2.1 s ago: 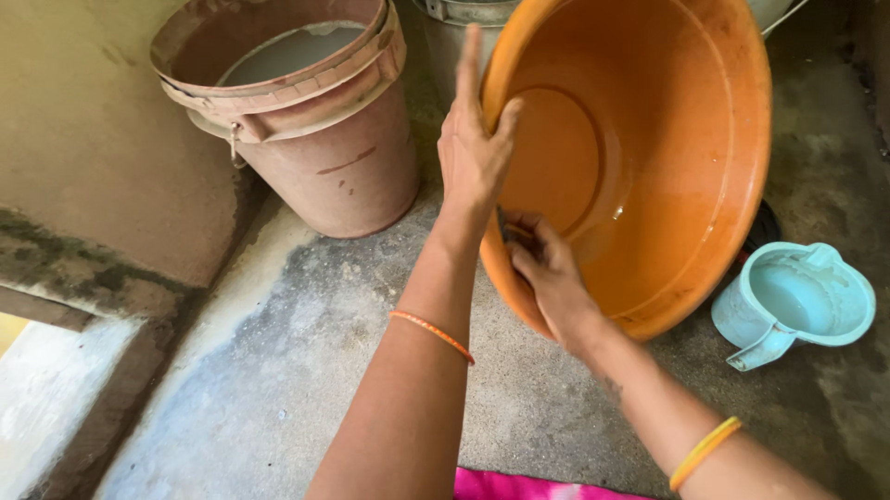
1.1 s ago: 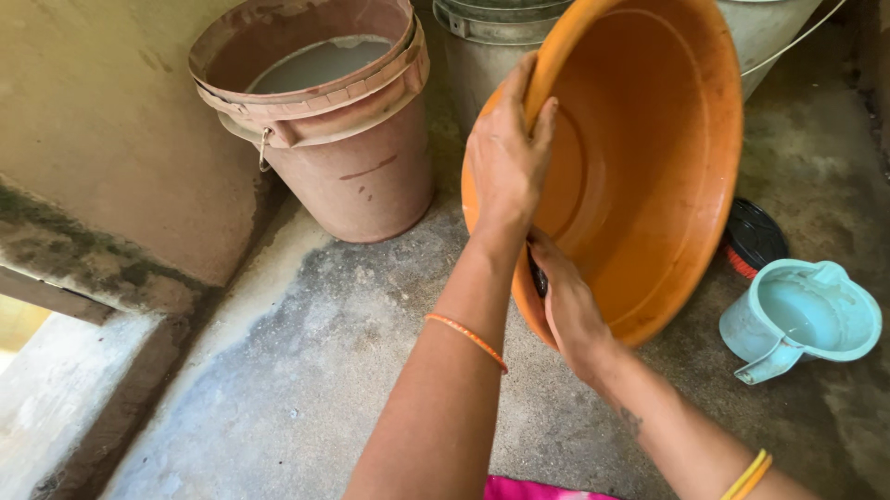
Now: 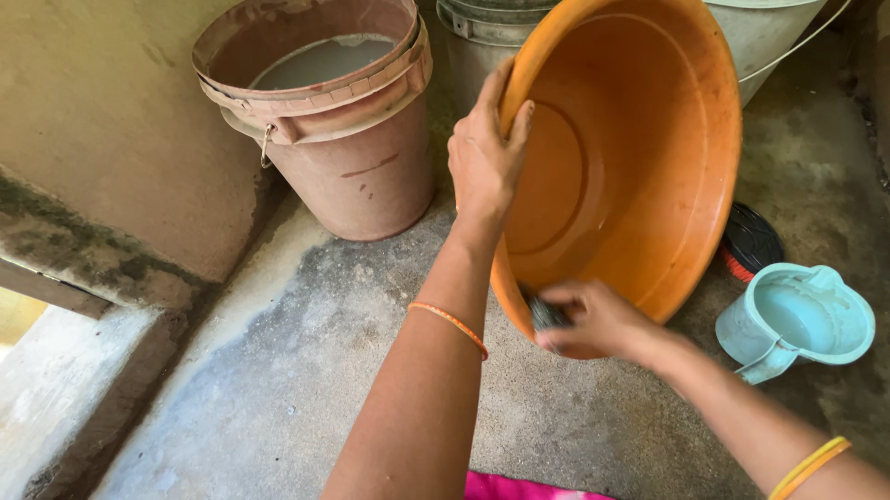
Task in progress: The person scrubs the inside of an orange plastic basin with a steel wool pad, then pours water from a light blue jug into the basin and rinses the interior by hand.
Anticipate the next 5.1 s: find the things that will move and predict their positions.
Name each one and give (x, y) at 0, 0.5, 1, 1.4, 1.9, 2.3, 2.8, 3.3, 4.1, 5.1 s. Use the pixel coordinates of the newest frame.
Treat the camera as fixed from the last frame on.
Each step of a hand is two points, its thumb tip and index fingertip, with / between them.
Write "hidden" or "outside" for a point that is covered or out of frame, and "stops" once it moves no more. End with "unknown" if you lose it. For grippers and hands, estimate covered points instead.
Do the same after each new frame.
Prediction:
orange plastic basin: (615, 167) (623, 169) (609, 159) (611, 164) (610, 156) (613, 167) (613, 160) (607, 160) (595, 162) (592, 161)
steel wool pad: (548, 314) (519, 279) (514, 301) (510, 274) (518, 285) (509, 242) (523, 256) (529, 296) (553, 317) (501, 257)
left hand: (527, 103)/(502, 57) (528, 123)/(505, 115) (512, 124)/(491, 127) (513, 126)/(488, 129) (507, 123)/(480, 129) (521, 122)/(494, 124) (536, 121)/(507, 126) (523, 132)/(494, 137) (502, 126)/(476, 135) (504, 122)/(476, 126)
right hand: (537, 343)/(535, 298) (516, 268)/(507, 273) (520, 304)/(511, 290) (513, 273)/(508, 258) (527, 284)/(523, 257) (517, 249)/(503, 238) (536, 266)/(521, 246) (540, 293)/(521, 276) (576, 333)/(564, 296) (508, 287)/(511, 237)

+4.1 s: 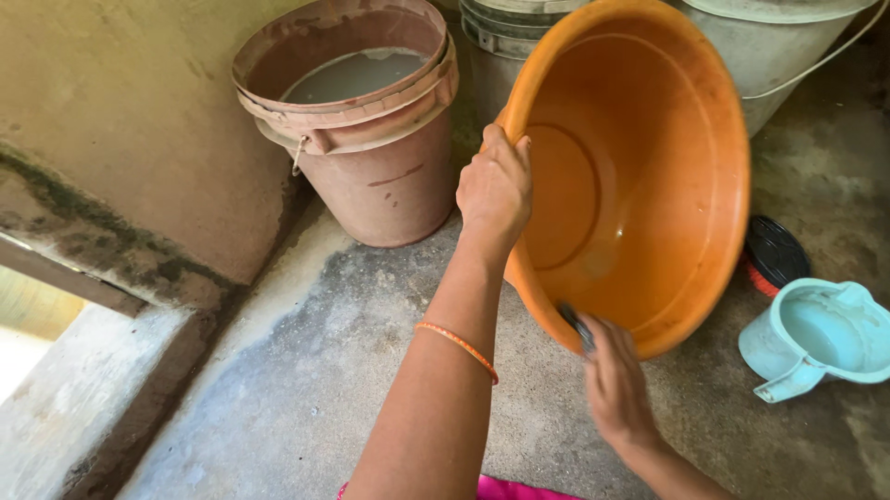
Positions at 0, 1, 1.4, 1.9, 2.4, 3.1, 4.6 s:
orange plastic basin: (623, 174) (620, 173) (627, 171) (631, 170) (638, 178) (644, 169) (641, 170)
steel wool pad: (577, 326) (528, 267) (519, 242) (520, 244) (542, 296) (550, 261) (589, 315)
left hand: (530, 137)/(503, 145) (532, 133)/(504, 136) (531, 135)/(503, 141) (522, 147)/(496, 152) (521, 148)/(496, 157) (529, 180)/(501, 183) (524, 171)/(500, 175)
right hand: (600, 343)/(588, 306) (534, 297)/(538, 247) (526, 254)/(520, 222) (523, 256)/(524, 224) (555, 316)/(550, 279) (541, 288)/(557, 252) (592, 345)/(603, 299)

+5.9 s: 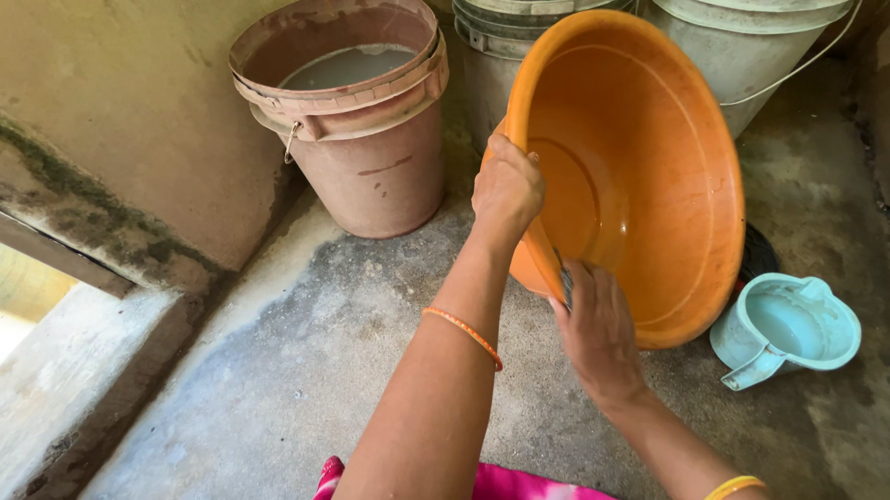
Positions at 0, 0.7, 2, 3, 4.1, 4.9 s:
orange plastic basin: (622, 181) (628, 171) (618, 169) (617, 163) (610, 169) (626, 171)
steel wool pad: (566, 285) (584, 290) (579, 294) (570, 242) (583, 282) (540, 251)
left hand: (533, 151)/(501, 150) (532, 152)/(503, 156) (514, 162)/(487, 168) (544, 165)/(510, 166) (514, 177)/(484, 184) (527, 173)/(495, 172)
right hand: (552, 301)/(573, 259) (580, 314)/(599, 271) (593, 320)/(593, 280) (572, 271)/(581, 230) (578, 309)/(598, 261) (537, 276)/(546, 235)

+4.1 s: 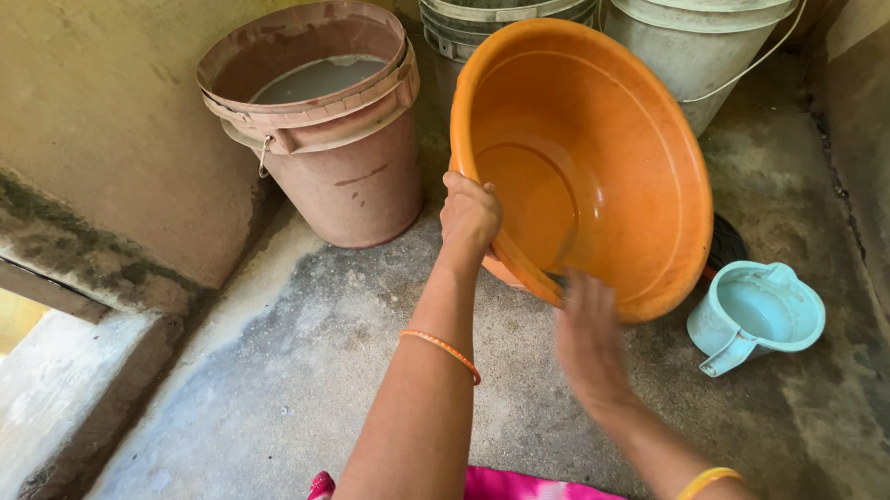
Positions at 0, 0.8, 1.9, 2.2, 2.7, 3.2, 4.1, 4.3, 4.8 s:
orange plastic basin: (581, 172) (597, 173) (586, 178) (582, 179) (582, 173) (581, 182) (577, 197) (577, 200) (567, 205)
steel wool pad: (560, 283) (516, 255) (519, 266) (580, 301) (520, 265) (504, 276) (552, 323) (526, 319) (552, 334)
left hand: (489, 183)/(461, 191) (502, 179)/(471, 179) (482, 189)/(458, 203) (475, 196)/(453, 210) (476, 188)/(455, 203) (459, 196)/(433, 206) (442, 254)/(410, 236) (445, 249)/(415, 231) (426, 233)/(408, 221)
right hand: (558, 310)/(573, 262) (515, 280)/(522, 239) (512, 304)/(525, 257) (604, 324)/(592, 285) (521, 306)/(530, 267) (507, 316)/(514, 271) (576, 347)/(551, 313) (551, 346)/(526, 302) (564, 355)/(543, 310)

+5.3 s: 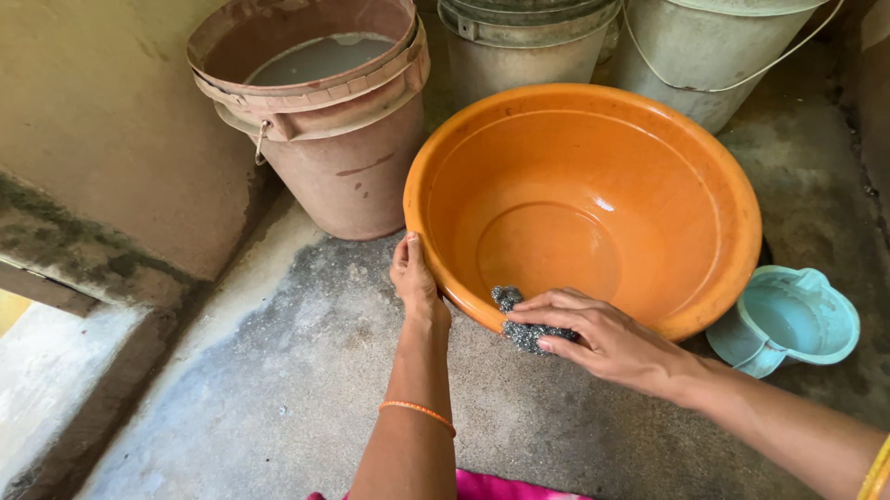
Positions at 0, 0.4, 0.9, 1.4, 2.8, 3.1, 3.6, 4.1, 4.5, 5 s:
orange plastic basin: (583, 215) (583, 217) (594, 221) (608, 224) (586, 214) (583, 215) (587, 219) (589, 217) (588, 217) (596, 220)
steel wool pad: (528, 326) (452, 281) (440, 260) (439, 261) (455, 265) (563, 322) (587, 329) (588, 335) (488, 298) (600, 342)
left hand: (410, 236)/(419, 232) (405, 231)/(417, 230) (411, 227)/(424, 226) (414, 228)/(429, 225) (409, 207)/(422, 228) (408, 208)/(421, 231) (407, 210)/(420, 233) (410, 208)/(422, 232) (420, 250)/(445, 259) (420, 233)/(444, 254)
right hand: (534, 342)/(507, 317) (448, 279)/(435, 262) (431, 259)/(426, 245) (434, 259)/(431, 248) (453, 274)/(446, 260) (539, 341)/(524, 327) (566, 346)/(547, 332) (574, 354)/(551, 339) (485, 299)/(475, 280) (582, 360)/(558, 338)

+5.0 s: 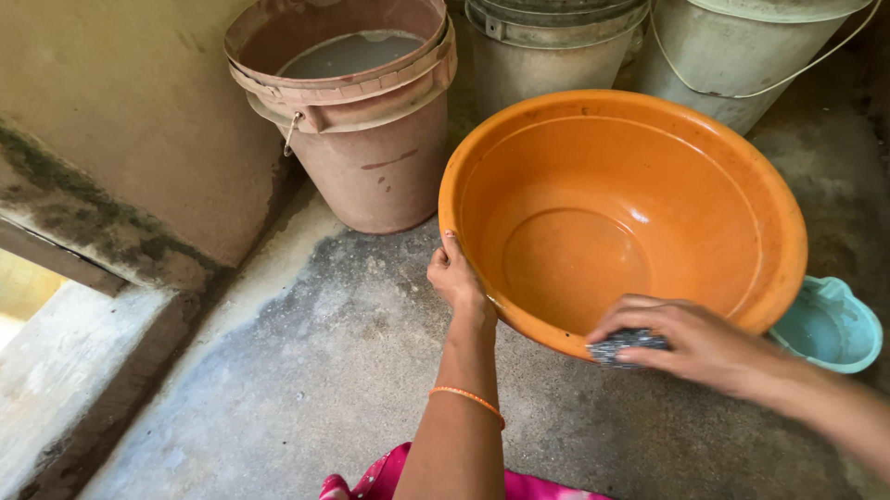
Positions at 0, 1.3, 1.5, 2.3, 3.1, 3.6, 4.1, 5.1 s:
orange plastic basin: (622, 225) (633, 235) (631, 235) (634, 237) (636, 238) (644, 229) (635, 234) (640, 239)
steel wool pad: (624, 346) (527, 294) (533, 323) (588, 349) (505, 288) (512, 278) (609, 347) (601, 353)
left hand: (445, 231)/(466, 253) (446, 215)/(461, 241) (447, 215)/(463, 237) (449, 210)/(465, 235) (448, 211)/(460, 236) (450, 224)/(473, 241) (453, 222)/(470, 246) (455, 215)/(469, 240)
right hand: (606, 362)/(581, 339) (517, 304)/(508, 286) (532, 327)/(513, 306) (575, 363)/(558, 344) (497, 300)/(486, 284) (504, 286)/(498, 265) (579, 361)/(560, 338) (590, 378)/(563, 354)

